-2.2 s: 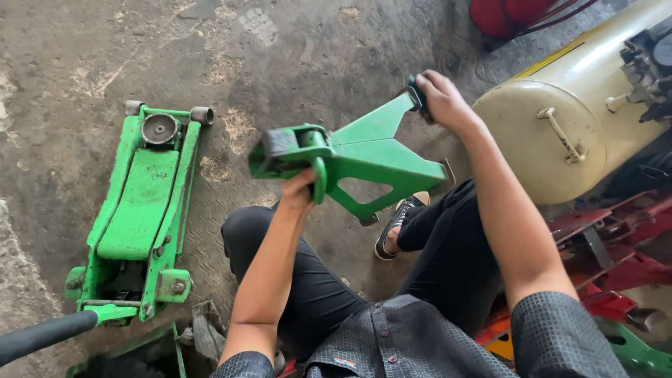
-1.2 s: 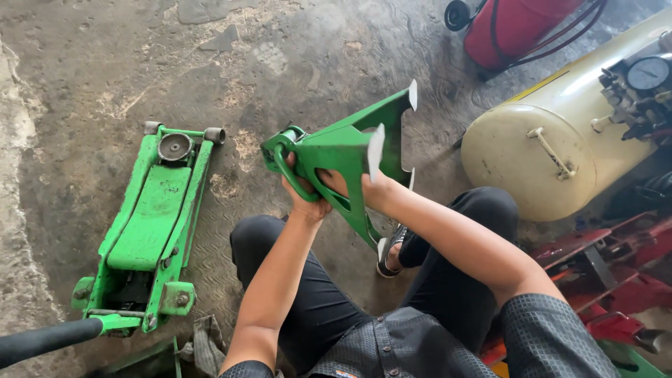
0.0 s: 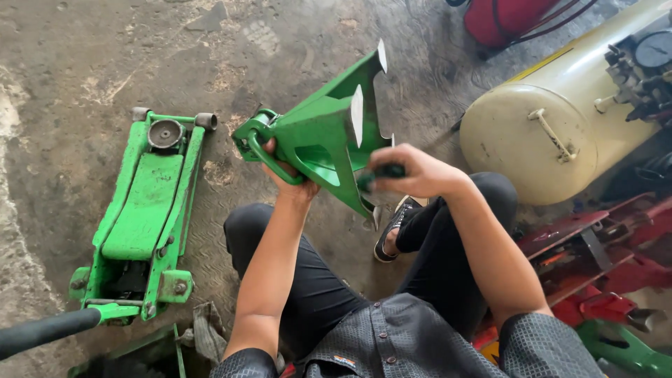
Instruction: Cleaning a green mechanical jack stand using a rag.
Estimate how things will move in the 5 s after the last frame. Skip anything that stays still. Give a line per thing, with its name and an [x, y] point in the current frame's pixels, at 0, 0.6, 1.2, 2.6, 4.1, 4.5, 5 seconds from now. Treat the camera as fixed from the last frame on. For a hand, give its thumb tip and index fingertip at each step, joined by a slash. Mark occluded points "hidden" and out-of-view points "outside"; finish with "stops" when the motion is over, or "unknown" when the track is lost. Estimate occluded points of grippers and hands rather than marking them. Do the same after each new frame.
green jack stand base: [315, 142] [324, 140] [334, 147] [330, 147] [367, 159] [362, 149] [356, 140]
teal rag: [381, 174] [365, 149] hidden [350, 162] [431, 142] [426, 152] [421, 146]
left hand: [271, 138]/[298, 118] [278, 138]/[307, 121] [295, 142]/[320, 132] [304, 144]/[325, 138] [354, 200]/[341, 182] [351, 206]/[341, 186] [353, 210]/[343, 190]
right hand: [376, 189]/[371, 176] [365, 163]/[354, 151] [345, 168]/[336, 157] [340, 139]/[333, 138] [437, 130]/[432, 131] [433, 140]/[424, 143] [431, 135]/[421, 139]

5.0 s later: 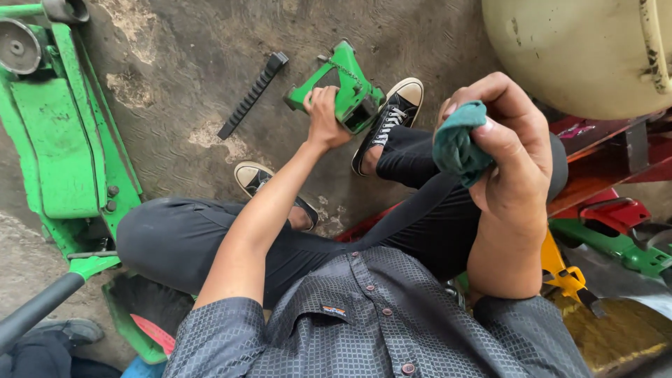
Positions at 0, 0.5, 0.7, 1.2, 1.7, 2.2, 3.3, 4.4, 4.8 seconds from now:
green jack stand base: [339, 92] [345, 111] [342, 109] [346, 112] [346, 112] [346, 112] [346, 112] [363, 108] [367, 103]
teal rag: [461, 143] [457, 143] [465, 142] [458, 127] [456, 118] [464, 64] hidden hidden hidden
dark toothed ratchet bar with saddle: [253, 96] [253, 96] [253, 96] [253, 96] [252, 90] [294, 41] hidden [320, 132] [333, 145]
left hand: [356, 119]/[340, 92] [355, 126]/[338, 98] [354, 130]/[338, 99] [335, 135]/[329, 81] [285, 62]/[271, 56] outside [383, 145]/[383, 124] [324, 65]/[335, 56] [343, 79]/[351, 67]
right hand: [487, 129]/[463, 118] [476, 122]/[459, 117] [487, 124]/[470, 113] [477, 106]/[463, 104] [476, 96]/[462, 93] [492, 30]/[475, 40] [351, 104]/[348, 90] [368, 79]/[387, 78] [379, 72]/[388, 72]

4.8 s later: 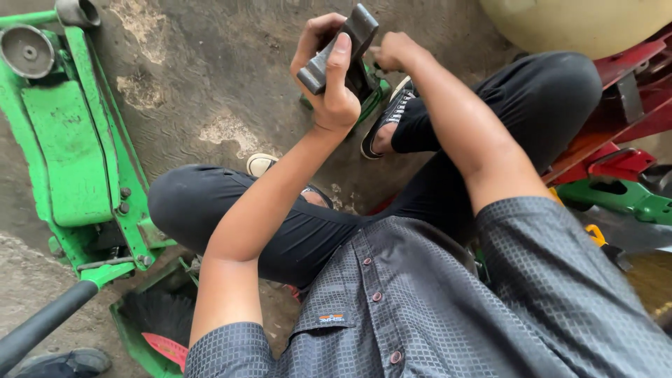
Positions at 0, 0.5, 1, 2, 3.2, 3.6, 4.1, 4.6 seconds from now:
green jack stand base: [365, 92] [359, 92] [359, 93] [347, 86] [361, 90] [366, 96] [365, 93] [361, 97]
dark toothed ratchet bar with saddle: [341, 55] [347, 39] [351, 41] [390, 77] [386, 67] [422, 70] [431, 73] [412, 91]
left hand: [339, 42]/[345, 31] [345, 21]/[348, 10] [350, 19]/[351, 10] [395, 63]/[393, 50] outside/[396, 29] [435, 9]/[433, 56] [461, 25]/[452, 65] [452, 57]/[443, 83]
right hand: [372, 63]/[380, 63] [369, 100]/[371, 103] [364, 88]/[361, 107] [354, 102]/[355, 104] [366, 99]/[361, 112] [364, 102]/[359, 115] [360, 103]/[359, 109] [358, 104]/[360, 107]

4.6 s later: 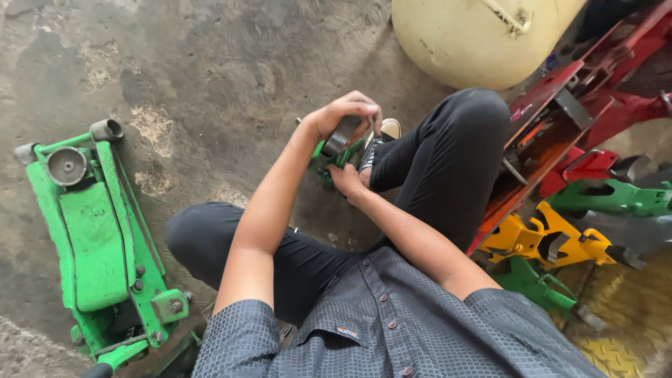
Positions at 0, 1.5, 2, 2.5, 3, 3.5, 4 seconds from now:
dark toothed ratchet bar with saddle: [340, 138] [339, 143] [329, 151] [330, 152] [328, 150] [324, 161] [312, 160]
left hand: [371, 111]/[375, 131] [348, 130]/[350, 137] [321, 126]/[320, 121] [316, 180]/[321, 135] [343, 169]/[322, 131] [338, 176]/[321, 139] [325, 173]/[316, 139]
right hand: [329, 165]/[333, 168] [334, 155]/[327, 167] [332, 166]/[329, 177] [331, 173]/[339, 169] [350, 156]/[344, 166] [344, 158]/[326, 162] [333, 149]/[320, 154]

